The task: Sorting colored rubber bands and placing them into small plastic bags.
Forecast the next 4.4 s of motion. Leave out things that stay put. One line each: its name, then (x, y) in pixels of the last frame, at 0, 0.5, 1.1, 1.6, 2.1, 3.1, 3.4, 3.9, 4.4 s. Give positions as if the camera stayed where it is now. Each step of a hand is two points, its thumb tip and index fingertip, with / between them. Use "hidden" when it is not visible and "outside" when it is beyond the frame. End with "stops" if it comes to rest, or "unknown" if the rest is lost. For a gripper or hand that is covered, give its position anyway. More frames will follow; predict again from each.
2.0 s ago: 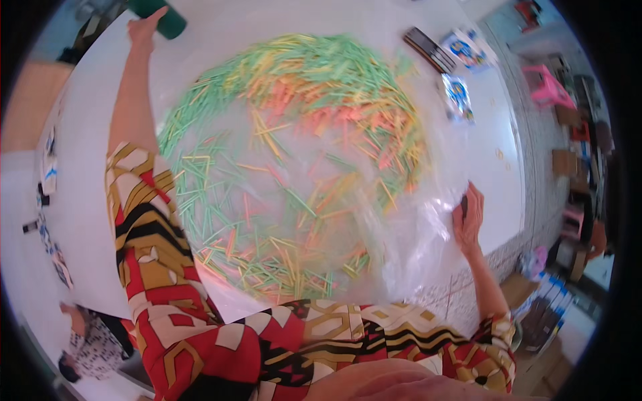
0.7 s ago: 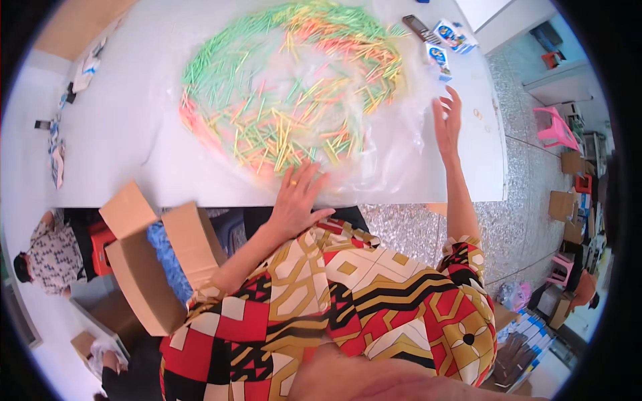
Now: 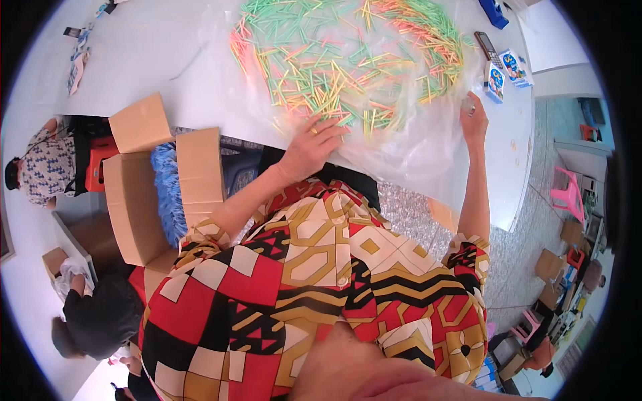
clear plastic bag of colored sticks: (346, 65) (349, 72) (346, 61) (344, 64) (392, 66) (373, 52) (381, 55) (374, 55) (368, 49)
left hand: (330, 146)/(336, 144) (228, 88)/(201, 75) (234, 49)/(228, 47) (229, 39)/(225, 41) outside (319, 117)/(329, 94) (374, 174)/(387, 137) (336, 138)/(352, 130) (285, 100)/(297, 91)
right hand: (461, 107)/(468, 94) (462, 108)/(479, 96) (347, 174)/(343, 142) (331, 158)/(319, 140) (394, 132)/(399, 121) (328, 140)/(324, 117) (465, 73)/(484, 65) (469, 89)/(473, 76) (443, 119)/(448, 106)

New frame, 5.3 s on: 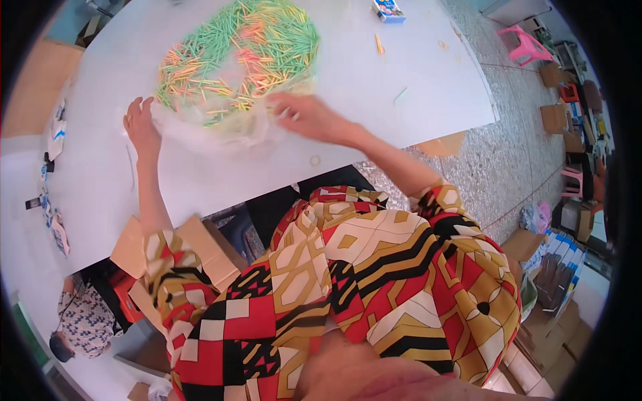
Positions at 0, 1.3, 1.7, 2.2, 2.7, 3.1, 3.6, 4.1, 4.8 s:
clear plastic bag of colored sticks: (236, 68) (226, 70) (234, 64) (206, 121) stops
stack of blue and white pouches: (388, 9) (388, 9) (388, 9) (384, 0) (336, 78) (248, 166) (234, 180) (232, 187) (186, 186)
yellow rubber band: hidden hidden hidden hidden hidden hidden hidden (236, 196) (317, 122)
left hand: (147, 121)/(150, 102) (242, 133)/(246, 125) (265, 140)/(270, 125) (277, 164)/(279, 151) (301, 154)/(281, 128) (234, 151)/(237, 147) (217, 160)/(236, 151) (214, 166)/(238, 156) (162, 179)/(164, 182)
right hand: (283, 120)/(273, 99) (277, 50)/(277, 45) (398, 15)/(409, 4) (373, 15)/(393, 3) (362, 95)/(369, 51) (279, 163)/(263, 131) (266, 164)/(251, 159) (265, 177)/(261, 177) (330, 110)/(332, 113)

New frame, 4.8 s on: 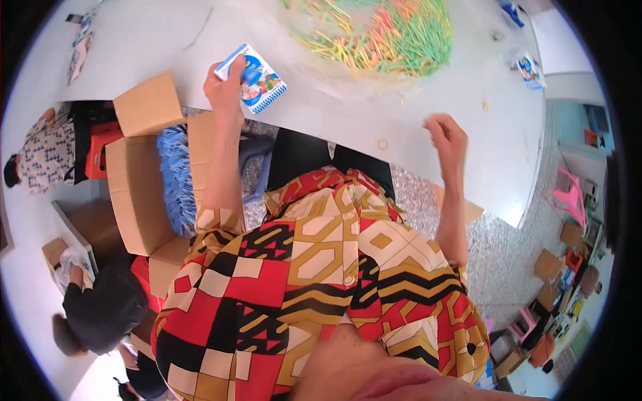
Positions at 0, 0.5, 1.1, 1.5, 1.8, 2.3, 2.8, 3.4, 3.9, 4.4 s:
stack of blue and white pouches: (252, 79) (231, 54) (271, 81) (281, 96) (284, 96) (297, 112) (283, 113) (282, 100) (299, 105) (241, 60)
yellow rubber band: (428, 124) (470, 128) (466, 149) stops
left hand: (236, 55)/(234, 60) (226, 38)/(218, 45) (254, 60)/(253, 68) (256, 64)/(265, 72) (254, 68)/(269, 76) (257, 75)/(286, 84) (223, 92)/(259, 93) (269, 87)/(297, 78) (297, 97)/(302, 87) (243, 51)/(243, 46)
right hand: (430, 122)/(429, 125) (463, 131)/(468, 125) (286, 89)/(279, 86) (292, 98)/(288, 94) (300, 102)/(293, 103) (314, 111)/(295, 113) (300, 125)/(291, 100) (309, 123)/(287, 108) (300, 113)/(306, 75) (315, 102)/(311, 77)

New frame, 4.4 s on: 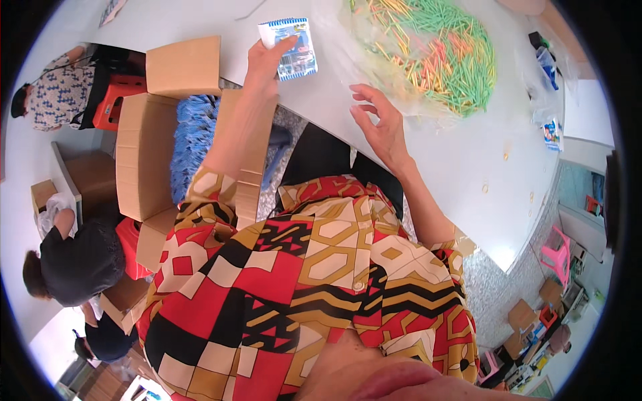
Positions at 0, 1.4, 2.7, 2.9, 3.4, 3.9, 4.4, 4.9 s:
stack of blue and white pouches: (290, 48) (281, 29) (281, 31) (284, 28) (283, 36) stops
small bunch of blue and white pouches: hidden hidden hidden hidden hidden (280, 11) (383, 78) (396, 121)
left hand: (295, 40)/(294, 35) (289, 43)/(266, 23) (285, 33)/(266, 19) (292, 38)/(269, 18) (280, 30)/(265, 20) (277, 30)/(267, 16) (361, 96)/(367, 80) (404, 123)/(415, 127)

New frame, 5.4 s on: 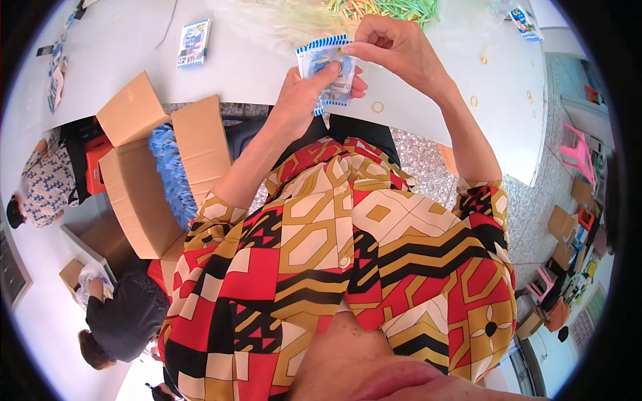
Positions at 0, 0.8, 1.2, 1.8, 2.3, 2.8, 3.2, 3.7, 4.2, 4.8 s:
small bunch of blue and white pouches: (327, 72) (318, 67) (339, 76) (319, 50) (310, 57) (315, 71) (312, 66) (317, 64) (312, 61) (315, 66)
left hand: (337, 63)/(354, 67) (331, 68)/(333, 56) (344, 82)/(349, 72) (313, 40)/(330, 34) (321, 51)/(326, 48) (328, 64)/(343, 57) (327, 68)/(325, 52) (327, 76)/(323, 55) (331, 74)/(321, 53) (336, 76)/(328, 61)
right hand: (350, 51)/(355, 51) (342, 52)/(344, 36) (339, 52)/(337, 40) (335, 67)/(327, 58) (339, 57)/(347, 38) (340, 46)/(336, 44) (339, 57)/(339, 46) (344, 56)/(341, 40) (347, 53)/(338, 29) (348, 72)/(344, 49)

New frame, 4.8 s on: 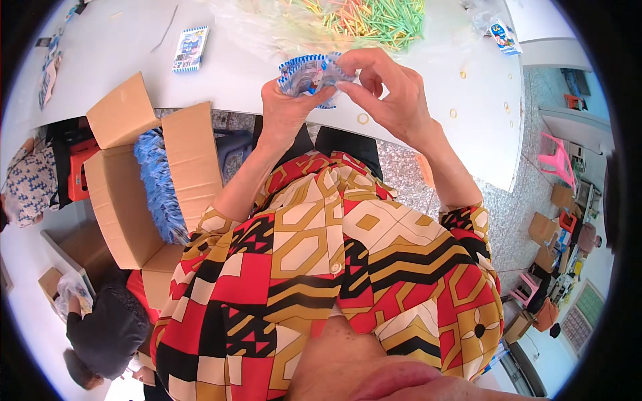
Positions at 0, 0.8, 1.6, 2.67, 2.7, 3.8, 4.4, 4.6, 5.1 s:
small bunch of blue and white pouches: (313, 78) (332, 91) (344, 78) (338, 74) (337, 74) (341, 74) (349, 78) (349, 79) (355, 75)
left hand: (330, 89)/(324, 75) (342, 105)/(343, 89) (358, 92)/(359, 77) (348, 84)/(347, 71) (348, 84)/(346, 71) (349, 89)/(347, 75) (354, 92)/(357, 81) (349, 90)/(355, 81) (359, 86)/(364, 75)
right hand: (344, 85)/(343, 63) (364, 91)/(352, 83) (375, 92)/(375, 82) (373, 77)/(373, 60) (373, 76)/(373, 60) (382, 88)/(381, 78) (382, 82)/(383, 73) (381, 91)/(383, 82) (430, 66)/(425, 53)

